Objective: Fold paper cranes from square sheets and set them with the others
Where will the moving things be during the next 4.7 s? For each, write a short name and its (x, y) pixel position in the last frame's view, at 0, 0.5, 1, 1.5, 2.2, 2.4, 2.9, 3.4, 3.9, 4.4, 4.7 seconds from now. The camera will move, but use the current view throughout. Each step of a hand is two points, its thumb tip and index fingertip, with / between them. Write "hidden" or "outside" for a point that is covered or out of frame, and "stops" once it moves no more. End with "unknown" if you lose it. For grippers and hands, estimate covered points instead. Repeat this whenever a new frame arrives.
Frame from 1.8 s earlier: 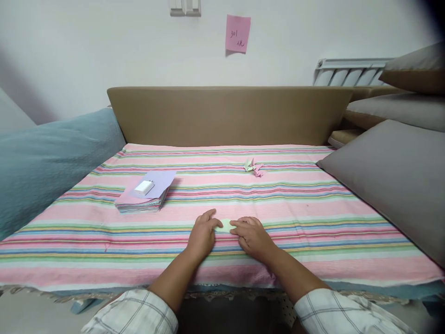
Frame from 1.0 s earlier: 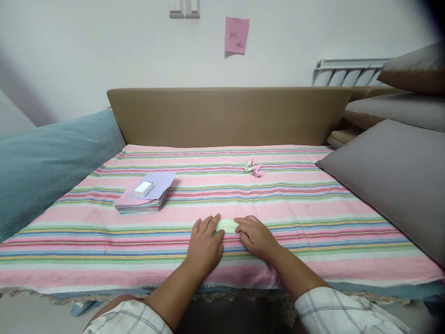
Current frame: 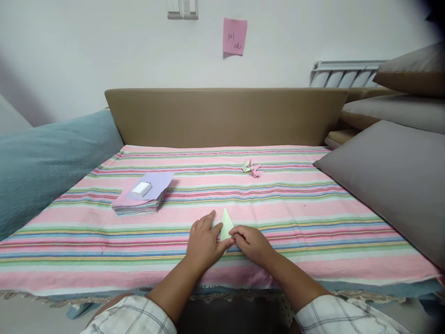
left hand: (230, 240)/(224, 226) (226, 247)/(229, 227) (218, 239)/(229, 231) (223, 239)/(223, 239) (221, 234)/(221, 239) (221, 233)/(220, 238) (222, 234)/(220, 238) (221, 234)/(218, 235) (221, 234)/(228, 237) stops

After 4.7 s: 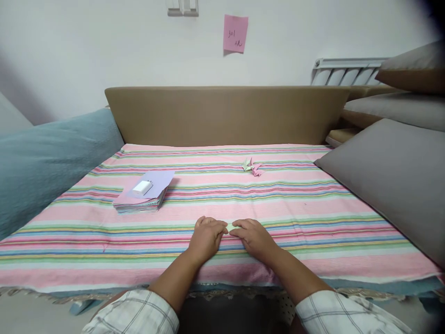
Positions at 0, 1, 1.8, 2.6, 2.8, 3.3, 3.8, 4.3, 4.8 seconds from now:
left hand: (222, 232)/(229, 235) (222, 233)/(230, 235) (223, 235)/(231, 237) (205, 236)/(212, 239) (206, 231)/(214, 229) (220, 243)/(224, 238) (226, 247)/(232, 235) stops
right hand: (240, 235)/(228, 234) (245, 232)/(232, 232) (240, 235)/(230, 238) (242, 236)/(231, 239) (241, 237)/(231, 239) (241, 237)/(231, 239) (241, 236)/(230, 238) (250, 226)/(244, 232) (230, 229)/(227, 228)

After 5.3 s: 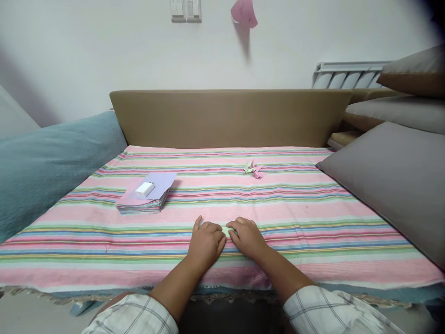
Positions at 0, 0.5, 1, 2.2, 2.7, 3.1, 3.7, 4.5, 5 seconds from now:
left hand: (225, 236)/(226, 239) (223, 235)/(224, 231) (224, 234)/(225, 235) (224, 247)/(234, 239) (223, 247)/(233, 239) (222, 243)/(226, 241) (223, 232)/(220, 237) (223, 236)/(225, 229) (225, 237)/(228, 236)
right hand: (231, 231)/(226, 227) (231, 231)/(227, 227) (232, 233)/(231, 234) (241, 236)/(236, 238) (229, 258)/(224, 233) (235, 245)/(229, 236) (232, 235)/(232, 233) (232, 230)/(227, 228) (232, 228)/(228, 226)

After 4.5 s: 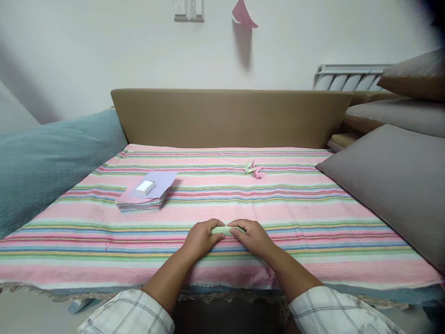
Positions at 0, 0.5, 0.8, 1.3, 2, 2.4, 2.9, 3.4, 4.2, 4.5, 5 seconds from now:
left hand: (223, 236)/(224, 228) (225, 236)/(228, 235) (224, 241)/(230, 238) (224, 242)/(229, 237) (220, 240)/(214, 242) (223, 240)/(229, 237) (221, 240)/(228, 237) (222, 245)/(231, 239) (213, 245)/(221, 241) (198, 235)/(196, 241) (221, 264)/(226, 238)
right hand: (232, 229)/(227, 227) (232, 227)/(228, 225) (232, 229)/(229, 225) (230, 230)/(230, 230) (232, 234)/(228, 236) (232, 235)/(227, 237) (236, 236)/(233, 238) (246, 238)/(237, 238) (227, 263)/(224, 235) unknown

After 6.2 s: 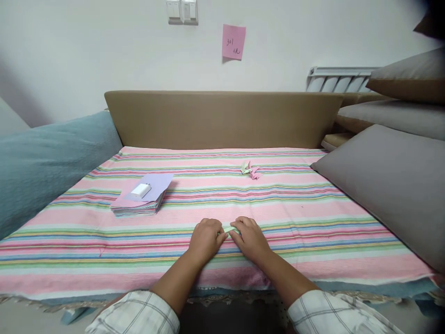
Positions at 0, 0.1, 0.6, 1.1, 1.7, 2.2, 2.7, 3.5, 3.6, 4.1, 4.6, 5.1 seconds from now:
left hand: (225, 233)/(222, 236) (225, 232)/(222, 234) (224, 233)/(224, 228) (225, 233)/(226, 231) (230, 223)/(223, 224) (229, 229)/(227, 225) (226, 232)/(225, 223) (225, 230)/(224, 225) (224, 229)/(224, 226) (225, 228)/(222, 232) (226, 228)/(218, 231) (225, 228)/(216, 231)
right hand: (231, 231)/(230, 224) (231, 230)/(230, 224) (231, 232)/(228, 222) (229, 233)/(229, 229) (230, 225)/(235, 215) (229, 227)/(230, 224) (230, 227)/(226, 221) (229, 229)/(228, 227) (229, 230)/(228, 227) (228, 228)/(229, 233) (227, 228)/(232, 232) (226, 227)/(233, 225)

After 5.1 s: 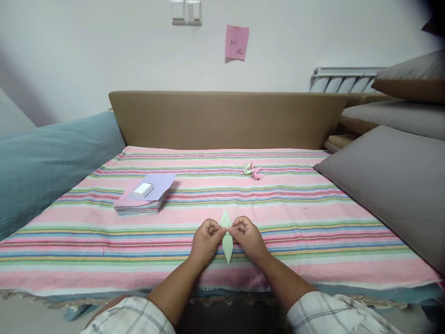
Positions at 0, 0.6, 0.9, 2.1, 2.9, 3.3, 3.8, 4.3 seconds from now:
light green origami paper: (227, 236) (227, 236) (227, 236) (226, 236) (230, 246) (230, 247) (228, 240) (228, 236)
left hand: (227, 229)/(218, 231) (227, 229)/(220, 223) (227, 230)/(220, 223) (228, 229)/(221, 236) (237, 242)/(221, 249) (238, 244)/(219, 249) (234, 236)/(226, 245) (223, 223)/(219, 228)
right hand: (229, 228)/(235, 226) (230, 225)/(229, 229) (230, 225)/(231, 230) (228, 228)/(233, 238) (231, 225)/(240, 237) (228, 227)/(234, 237) (230, 226)/(233, 233) (231, 224)/(232, 232)

